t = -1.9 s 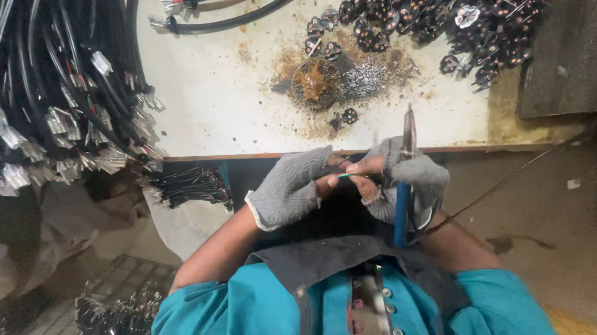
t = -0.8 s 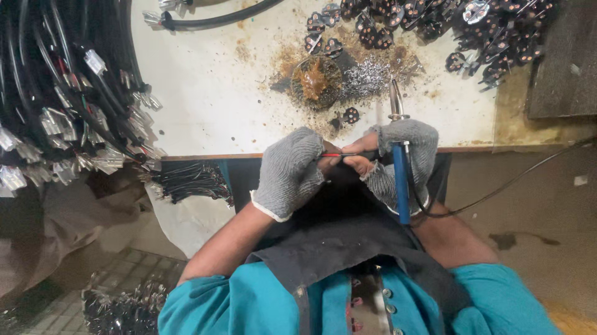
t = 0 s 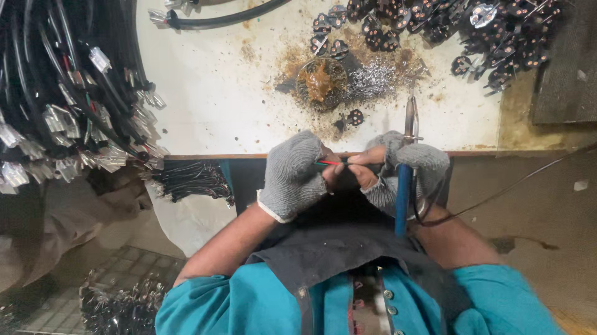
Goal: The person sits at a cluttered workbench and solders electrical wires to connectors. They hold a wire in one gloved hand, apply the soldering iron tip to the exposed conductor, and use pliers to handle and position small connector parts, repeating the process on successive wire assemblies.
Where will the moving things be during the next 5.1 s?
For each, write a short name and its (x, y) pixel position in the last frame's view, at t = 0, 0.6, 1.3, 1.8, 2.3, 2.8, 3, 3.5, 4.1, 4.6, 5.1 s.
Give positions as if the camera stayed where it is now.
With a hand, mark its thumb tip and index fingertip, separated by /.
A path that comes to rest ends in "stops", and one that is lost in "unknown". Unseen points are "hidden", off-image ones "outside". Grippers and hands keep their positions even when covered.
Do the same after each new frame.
blue-handled soldering iron: (406, 167) (392, 132) (384, 148) (397, 179) (393, 185) (383, 189) (385, 192) (395, 191) (385, 196) (384, 196) (400, 160)
black cable with red and green wires: (326, 163) (287, 89) (324, 145) (339, 143) (339, 139) (339, 138) (341, 142) (339, 145) (338, 147) stops
round black connector with copper contacts: (355, 117) (359, 112) (345, 133) (344, 135) (344, 135) (344, 135) (344, 135) (344, 135) (344, 135) (344, 135) (344, 144)
left hand: (339, 166)/(325, 162) (299, 91)/(289, 88) (328, 147)/(322, 142) (339, 145)/(337, 137) (341, 141)/(332, 137) (339, 144)/(329, 141) (342, 145)/(332, 143) (341, 148)/(330, 146) (340, 149)/(328, 148) stops
right hand: (351, 161)/(356, 155) (370, 125)/(368, 115) (349, 156)/(357, 138) (368, 185)/(377, 157) (370, 177)/(370, 166) (369, 183)/(367, 175) (364, 175)/(377, 192) (375, 183)/(372, 172) (361, 183)/(374, 195) (361, 172)/(372, 192) (371, 146)/(375, 135)

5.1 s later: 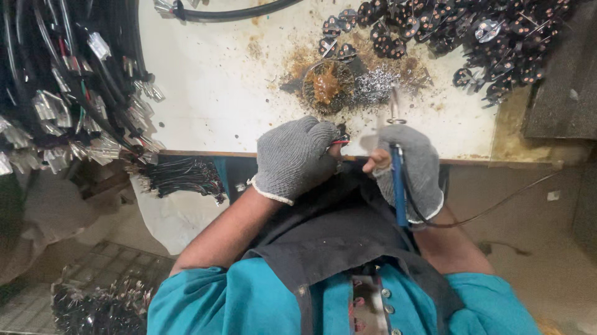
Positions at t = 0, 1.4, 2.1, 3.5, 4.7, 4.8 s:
blue-handled soldering iron: (397, 156) (408, 149) (405, 150) (399, 146) (388, 140) (389, 140)
black cable with red and green wires: (335, 143) (336, 155) (330, 155) (285, 93) (273, 93) (276, 92)
round black connector with copper contacts: (342, 138) (344, 137) (343, 127) (293, 57) (285, 58) (287, 60)
left hand: (339, 145)/(326, 144) (344, 161)/(338, 155) (343, 161)/(338, 157) (301, 101)/(293, 95) (291, 100)/(284, 97) (291, 98)/(284, 97)
right hand: (370, 141)/(374, 131) (349, 156)/(364, 152) (350, 158)/(361, 152) (360, 132)/(365, 131) (357, 129)/(357, 111) (358, 129)/(359, 113)

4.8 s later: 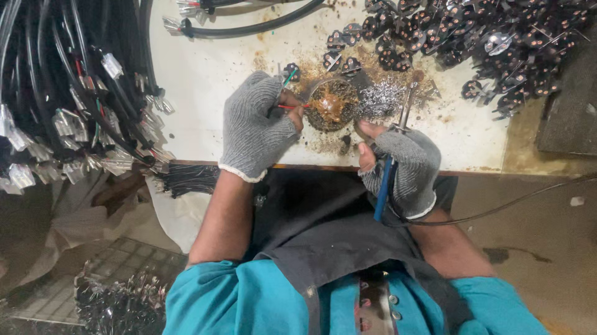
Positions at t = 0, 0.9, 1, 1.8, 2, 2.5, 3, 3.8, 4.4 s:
blue-handled soldering iron: (395, 154) (413, 181) (405, 174) (383, 163) (383, 165) (391, 193) (384, 201) stops
black cable with red and green wires: (281, 104) (332, 188) (342, 185) (341, 155) stops
round black connector with copper contacts: (292, 73) (376, 176) (373, 169) (347, 153) stops
left hand: (296, 110)/(289, 109) (338, 210)/(336, 204) (339, 208)/(333, 196) (337, 163)/(332, 151) (338, 164)/(334, 153) (337, 156)/(334, 156) stops
right hand: (363, 142)/(364, 125) (356, 180)/(367, 161) (363, 174)/(365, 161) (349, 163)/(357, 148) (349, 160)/(358, 148) (360, 202)/(368, 169) (362, 192)/(364, 181) (370, 195)/(367, 182) (368, 195)/(367, 183)

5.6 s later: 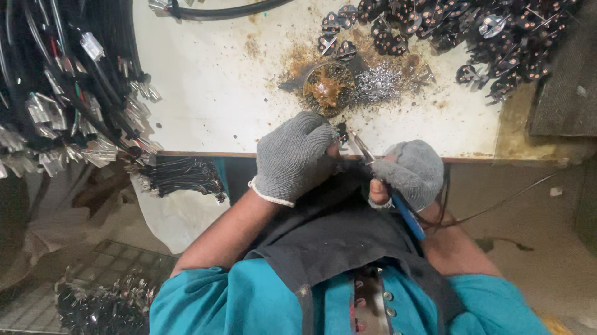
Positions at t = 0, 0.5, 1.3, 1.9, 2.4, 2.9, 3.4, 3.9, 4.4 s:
blue-handled soldering iron: (386, 184) (398, 149) (502, 105) (418, 160) (391, 148) (388, 151) (381, 138) (379, 143) (396, 151)
round black connector with copper contacts: (465, 74) (465, 74) (466, 75) (382, 142) (356, 136) (356, 139) (363, 110) (358, 110) (363, 120)
right hand: (362, 175)/(370, 165) (364, 145)/(365, 134) (462, 85)/(502, 68) (390, 142)/(397, 134) (368, 136)/(360, 131) (356, 136)/(364, 130) (358, 136)/(359, 123) (358, 133)/(354, 126) (358, 150)/(365, 130)

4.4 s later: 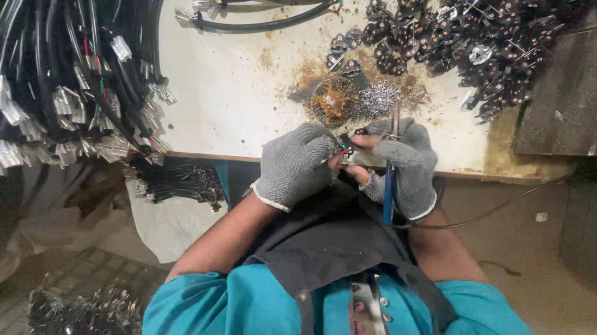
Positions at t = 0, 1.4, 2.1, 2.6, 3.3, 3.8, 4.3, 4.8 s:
blue-handled soldering iron: (391, 163) (383, 157) (381, 153) (382, 154) (414, 188) (399, 190) (398, 188) (401, 182)
black cable with red and green wires: (338, 148) hidden outside outside hidden hidden hidden hidden
round black connector with copper contacts: (347, 151) hidden outside outside hidden hidden hidden hidden
black cable with red and green wires: hidden hidden hidden outside (344, 185) (309, 201) (332, 182) (325, 180)
left hand: (336, 155)/(333, 148) outside outside outside (340, 192)/(336, 189) (280, 236)/(298, 194) (343, 185)/(342, 167) (344, 186)/(336, 178)
right hand: (355, 160)/(363, 143) (369, 142)/(365, 132) (359, 145)/(362, 127) (357, 144)/(365, 131) (358, 189)/(358, 178) (353, 186)/(354, 182) (352, 178)/(354, 174) (350, 179)/(355, 177)

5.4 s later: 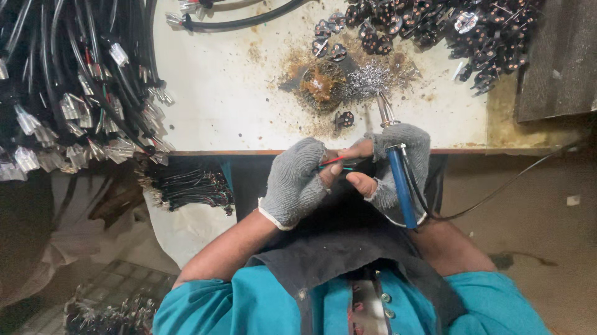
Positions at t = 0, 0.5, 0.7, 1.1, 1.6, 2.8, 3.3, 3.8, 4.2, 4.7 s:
blue-handled soldering iron: (396, 160) (417, 153) (400, 156) (397, 161) (400, 144) (369, 144) (384, 166) (384, 181) (375, 188) (375, 184)
round black connector with copper contacts: (346, 119) (346, 119) (346, 119) (346, 119) (346, 119) (339, 130) stops
black cable with red and green wires: (326, 163) (323, 162) (324, 161) (324, 162) (288, 134) (294, 133) (330, 138) stops
left hand: (341, 167)/(330, 162) (337, 165)/(326, 161) (337, 165)/(328, 160) (339, 171)/(324, 163) (305, 128)/(296, 135) (310, 130)/(301, 128) (330, 142)/(321, 141) (329, 140)/(325, 138) (331, 146)/(324, 138) (332, 139)/(325, 135)
right hand: (346, 176)/(349, 157) (357, 164)/(368, 155) (351, 172)/(358, 157) (344, 163)/(354, 162) (352, 137)/(361, 132) (335, 141)/(349, 138) (358, 167)/(364, 142) (363, 172)/(362, 161) (355, 169)/(363, 191) (356, 174)/(365, 184)

